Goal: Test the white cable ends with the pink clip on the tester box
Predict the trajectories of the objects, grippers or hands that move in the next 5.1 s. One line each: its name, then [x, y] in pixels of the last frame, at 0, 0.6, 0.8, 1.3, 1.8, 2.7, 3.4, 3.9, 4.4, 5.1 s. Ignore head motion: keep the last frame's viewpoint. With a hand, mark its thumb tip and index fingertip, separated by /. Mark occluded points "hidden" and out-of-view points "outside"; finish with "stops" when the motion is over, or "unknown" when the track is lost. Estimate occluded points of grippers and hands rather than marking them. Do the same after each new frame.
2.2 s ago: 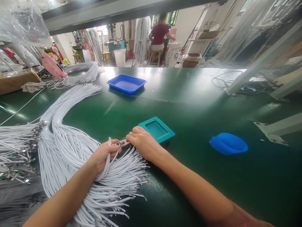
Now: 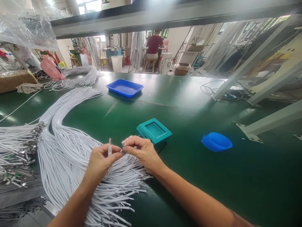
left hand: [122, 153]/[119, 152] [123, 153]/[121, 154] [123, 155]/[122, 153] [121, 151]/[119, 155] [119, 154]/[118, 155] [119, 146]/[118, 150] [121, 146]/[122, 139] [125, 149]/[123, 143] [125, 149]/[122, 143] [125, 158]/[129, 155]
right hand: [124, 149]/[125, 149] [123, 152]/[120, 147] [123, 150]/[125, 150] [125, 152]/[120, 140] [120, 149]/[121, 149] [123, 139]/[120, 141] [131, 139]/[128, 135] [132, 141]/[131, 142] [137, 134]/[134, 124] [130, 140]/[126, 142]

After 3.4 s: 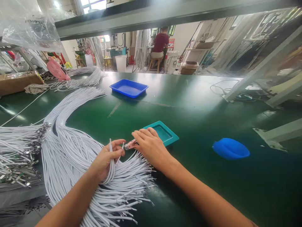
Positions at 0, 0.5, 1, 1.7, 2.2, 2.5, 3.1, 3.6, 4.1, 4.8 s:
small bunch of white cables: [112, 160] [114, 161] [115, 161] [115, 164] [118, 165] [118, 161] [114, 162] [115, 161] stops
left hand: [124, 150]/[124, 142] [128, 153]/[125, 147] [128, 154]/[125, 147] [128, 165]/[131, 161] [127, 164]/[128, 165] [127, 159]/[126, 154] [126, 157]/[124, 161] [125, 153]/[123, 157] [126, 151]/[124, 156] [127, 151]/[126, 156]
right hand: [134, 143]/[131, 138] [135, 145]/[134, 146] [140, 138]/[138, 127] [132, 146]/[129, 147] [128, 155]/[126, 160] [127, 152]/[128, 150] [128, 159]/[125, 149] [126, 149]/[125, 152] [132, 140]/[127, 145] [131, 147]/[128, 151]

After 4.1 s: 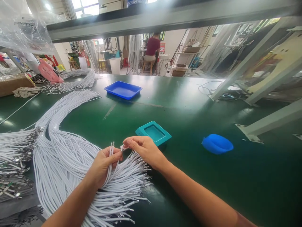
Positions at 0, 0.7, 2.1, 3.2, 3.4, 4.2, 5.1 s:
left hand: [122, 152]/[120, 157] [123, 152]/[122, 157] [124, 153]/[121, 148] [122, 158]/[123, 156] [122, 157]/[122, 154] [122, 159]/[122, 161] [121, 152]/[122, 148]
right hand: [127, 141]/[123, 146] [127, 148]/[124, 152] [135, 136]/[132, 126] [122, 152]/[124, 151] [121, 151]/[124, 151] [122, 155]/[124, 151] [127, 147]/[126, 147]

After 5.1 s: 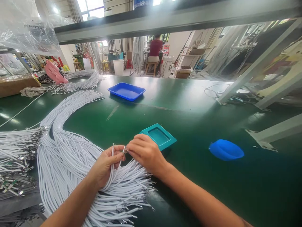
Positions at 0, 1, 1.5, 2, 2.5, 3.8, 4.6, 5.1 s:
small bunch of white cables: [112, 165] [114, 166] [114, 166] [111, 166] [116, 171] [112, 164] stops
left hand: [125, 154]/[125, 150] [126, 156]/[124, 151] [127, 156]/[123, 150] [124, 156]/[126, 155] [125, 180]/[126, 174] [123, 161]/[120, 165] [123, 156]/[120, 159] [124, 154]/[125, 145]
right hand: [130, 150]/[129, 149] [135, 147]/[135, 150] [139, 139]/[136, 127] [139, 136]/[134, 130] [122, 164]/[123, 167] [123, 158]/[122, 158] [125, 154]/[122, 155] [128, 153]/[126, 158]

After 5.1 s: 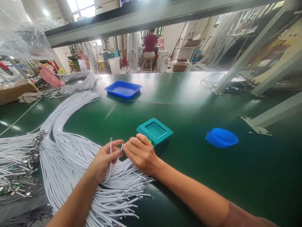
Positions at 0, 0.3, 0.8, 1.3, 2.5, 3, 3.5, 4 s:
pink test clip: hidden [128, 145] [129, 145] [124, 146] [124, 146] [124, 146] [121, 147] [125, 145]
small bunch of white cables: [111, 159] [113, 159] [115, 158] [115, 159] [120, 158] [118, 162] [117, 164] [120, 160]
left hand: [122, 150]/[123, 142] [124, 148]/[123, 143] [126, 152]/[123, 147] [125, 152]/[123, 148] [124, 157]/[122, 156] [123, 155]/[122, 161] [123, 153]/[122, 157] [123, 149]/[125, 143]
right hand: [126, 149]/[125, 153] [134, 143]/[130, 141] [133, 143]/[133, 146] [138, 134]/[136, 123] [123, 152]/[125, 151] [123, 162]/[117, 145] [123, 149]/[122, 151] [128, 146]/[126, 151]

